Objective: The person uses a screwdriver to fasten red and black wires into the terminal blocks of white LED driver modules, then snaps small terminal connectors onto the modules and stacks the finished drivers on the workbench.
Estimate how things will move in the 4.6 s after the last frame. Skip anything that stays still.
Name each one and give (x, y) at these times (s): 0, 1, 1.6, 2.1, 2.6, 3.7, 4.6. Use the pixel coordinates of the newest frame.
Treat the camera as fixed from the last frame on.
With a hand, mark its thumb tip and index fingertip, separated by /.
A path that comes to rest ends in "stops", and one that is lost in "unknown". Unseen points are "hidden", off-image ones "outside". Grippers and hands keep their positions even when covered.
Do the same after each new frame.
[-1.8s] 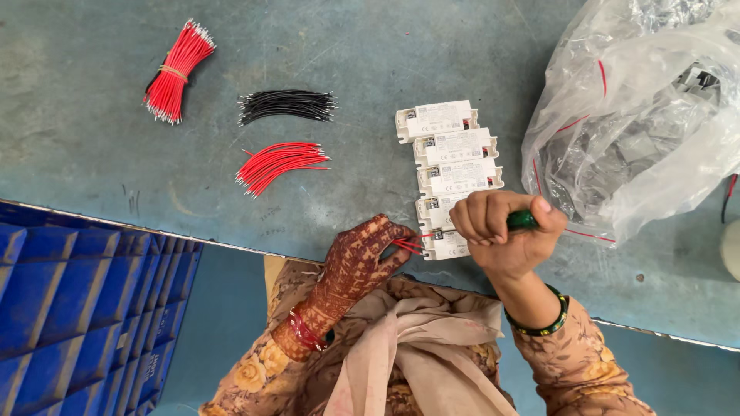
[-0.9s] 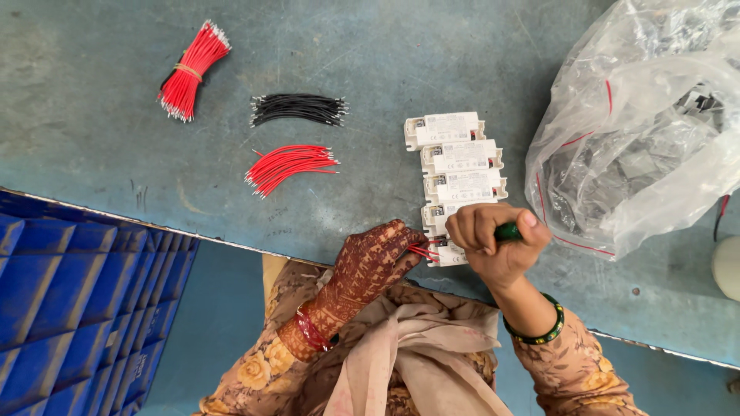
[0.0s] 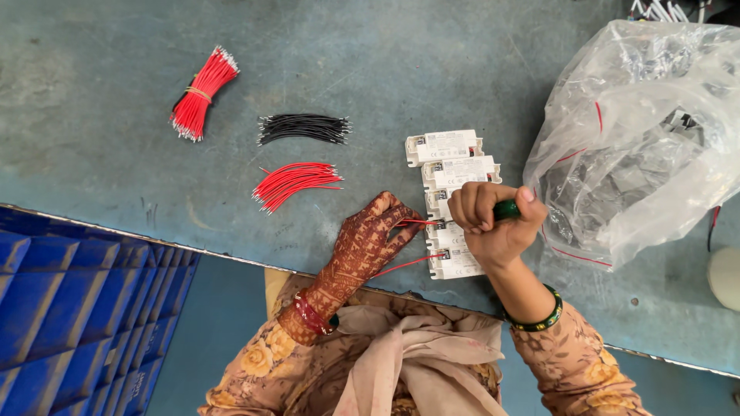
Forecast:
green-handled screwdriver: (502, 210) (497, 212) (540, 173) (501, 164) (495, 169) (495, 164) (491, 151)
short red wire: hidden hidden (411, 197) (430, 193) (429, 195) (436, 194) (411, 197)
left hand: (414, 228)/(415, 218) (421, 236)/(421, 221) (403, 205)/(417, 192) (422, 198)/(427, 189) (425, 199)/(423, 189) (433, 199)/(425, 180) (294, 152)/(297, 140)
right hand: (528, 191)/(493, 226) (522, 191)/(490, 229) (572, 146)/(528, 193) (526, 137)/(493, 180) (519, 144)/(486, 186) (517, 138)/(488, 181) (517, 124)/(483, 166)

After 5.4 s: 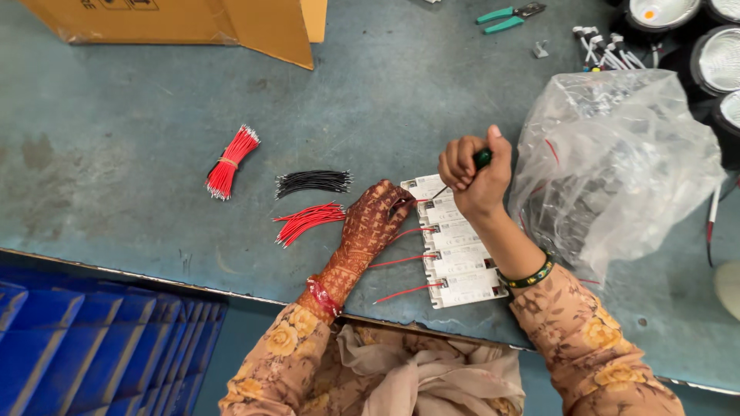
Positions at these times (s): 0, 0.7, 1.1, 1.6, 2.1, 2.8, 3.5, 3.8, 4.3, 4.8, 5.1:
green-handled screwdriver: (479, 161) (468, 169) (466, 177) (464, 177) (463, 179) (485, 152) (490, 148) (493, 140) (460, 147) (456, 152) (453, 156)
short red wire: (416, 201) (417, 201) (417, 198) (420, 196) (420, 198) (397, 201) stops
short red wire: hidden hidden hidden hidden hidden hidden (320, 194) (337, 166) (399, 180) stops
left hand: (408, 206)/(406, 197) (414, 219)/(411, 208) (419, 223)/(418, 208) (418, 222)/(417, 207) (421, 224)/(416, 208) (330, 220)/(324, 202) (315, 204)/(316, 191) (328, 168)/(338, 161) (398, 189)/(401, 183) (404, 192)/(405, 187) (403, 195)/(405, 188)
right hand: (496, 127)/(478, 172) (474, 143)/(469, 182) (472, 153)/(466, 190) (470, 153)/(464, 189) (469, 154)/(463, 191) (503, 123)/(482, 166) (501, 117)/(488, 160) (499, 115)/(489, 151) (464, 123)/(459, 159) (460, 127)/(454, 164) (458, 132)/(453, 168)

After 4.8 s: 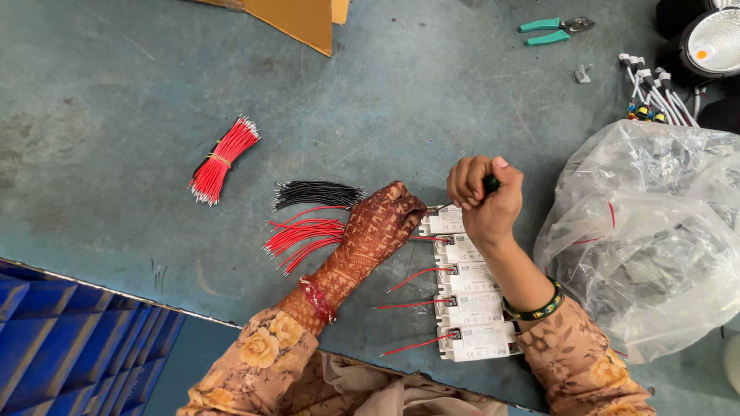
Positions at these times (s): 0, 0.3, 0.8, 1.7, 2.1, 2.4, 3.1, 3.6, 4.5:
green-handled screwdriver: (488, 186) (485, 189) (475, 195) (607, 294) (595, 281) (549, 277) (527, 321) (526, 331) (513, 353)
short red wire: (424, 209) (425, 210) (431, 210) (400, 213) stops
short black wire: hidden hidden hidden hidden (335, 166) (406, 304) (438, 340) (440, 336) (445, 335)
left hand: (418, 215)/(419, 209) (416, 218)/(419, 210) (420, 217)/(418, 213) (320, 177)/(321, 170) (332, 163)/(329, 156) (403, 303)/(412, 286) (431, 345)/(432, 332) (430, 349)/(431, 336) (436, 357)/(439, 340)
right hand: (498, 160)/(483, 197) (496, 165)/(481, 202) (485, 171)/(473, 208) (653, 293)/(591, 304) (616, 261)/(585, 294) (564, 255)/(547, 294) (539, 301)/(527, 338) (540, 314)/(526, 348) (527, 341)/(520, 363)

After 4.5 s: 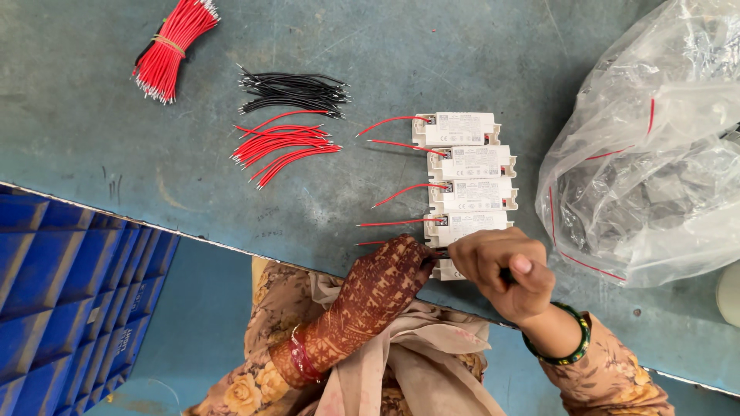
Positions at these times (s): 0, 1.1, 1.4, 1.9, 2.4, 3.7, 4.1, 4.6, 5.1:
green-handled screwdriver: (504, 273) (521, 223) (518, 228) (509, 236) (508, 234) (542, 217) (547, 207) (557, 169) (533, 178)
short black wire: (434, 255) (404, 270) stops
short black wire: hidden hidden hidden hidden hidden hidden (322, 74) (427, 173) (433, 190)
left hand: (423, 277)/(427, 261) (419, 231)/(419, 220) (418, 231)/(417, 219) (423, 232)/(420, 216) (423, 236)/(424, 222) (315, 101)/(317, 83) (321, 85)/(319, 73) (422, 181)/(423, 152) (431, 198)/(432, 183)
right hand: (522, 260)/(510, 283) (538, 204)/(514, 238) (537, 210)/(514, 241) (529, 219)/(509, 250) (532, 218)/(509, 248) (565, 201)/(533, 235) (570, 190)/(534, 224) (585, 142)/(544, 188) (555, 153)/(525, 195)

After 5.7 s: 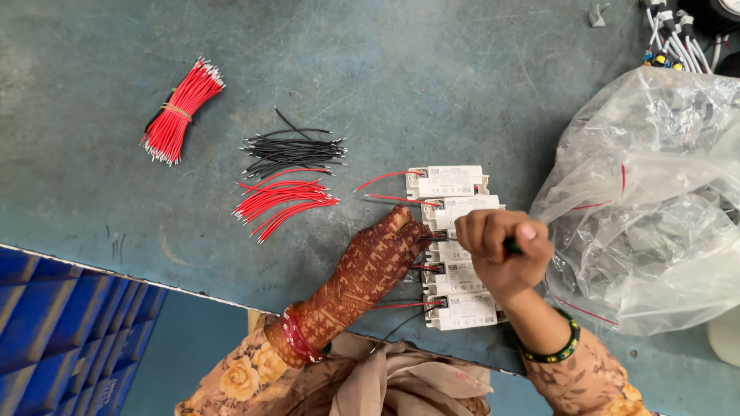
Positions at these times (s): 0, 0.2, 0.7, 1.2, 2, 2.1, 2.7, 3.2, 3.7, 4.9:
green-handled screwdriver: (509, 246) (508, 248) (511, 249) (511, 243) (511, 188) (511, 190) (499, 213) (501, 204) (576, 175) (504, 148)
short black wire: hidden hidden hidden hidden (429, 204) (428, 205) (431, 207) (434, 206) (403, 207) (403, 207)
left hand: (417, 250)/(427, 232) (417, 253)/(429, 235) (425, 258)/(426, 238) (427, 251)/(434, 238) (420, 212)/(425, 202) (421, 213)/(426, 199) (424, 222)/(425, 211) (428, 213)/(426, 203) (299, 164)/(293, 145) (415, 175)/(417, 159)
right hand: (528, 228)/(503, 259) (523, 232)/(503, 261) (530, 234)/(507, 265) (529, 227)/(507, 258) (526, 164)/(504, 202) (526, 166)/(504, 203) (516, 194)/(497, 226) (516, 188)/(496, 220) (606, 150)/(560, 194) (518, 120)/(497, 164)

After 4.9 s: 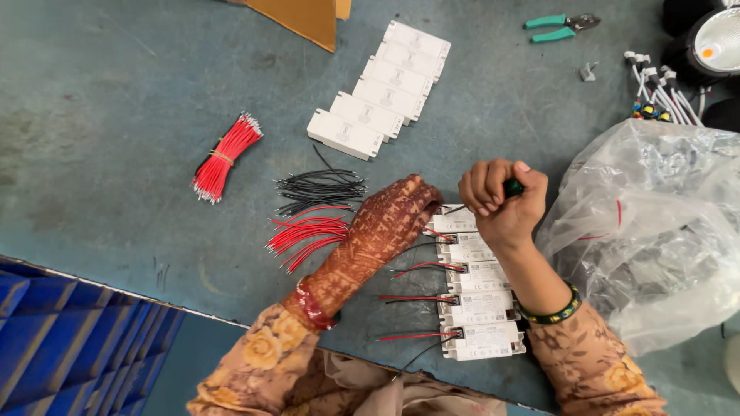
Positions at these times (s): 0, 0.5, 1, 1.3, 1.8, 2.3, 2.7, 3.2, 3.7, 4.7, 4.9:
green-handled screwdriver: (510, 188) (501, 196) (500, 200) (500, 205) (494, 217) (492, 220) (491, 220) (494, 353) (565, 334) (648, 313) (648, 313)
short black wire: (436, 209) (427, 214) (428, 216) (429, 218) (432, 223) (432, 226) (428, 226) (415, 224) (398, 221) stops
left hand: (429, 212)/(431, 197) (423, 223)/(423, 209) (424, 226)/(423, 213) (419, 230)/(419, 217) (425, 244)/(425, 215) (423, 246)/(424, 220) (416, 237)/(426, 217) (400, 189)/(404, 182) (594, 258)/(618, 249) (653, 200)/(654, 190) (648, 201)/(648, 191)
right hand: (521, 164)/(504, 202) (512, 173)/(495, 208) (511, 180)/(494, 216) (511, 186)/(495, 220) (504, 196)/(493, 229) (502, 199)/(493, 232) (503, 199)/(493, 232) (510, 375)/(495, 343) (605, 333)/(616, 318) (606, 314)/(658, 293) (601, 315)/(650, 293)

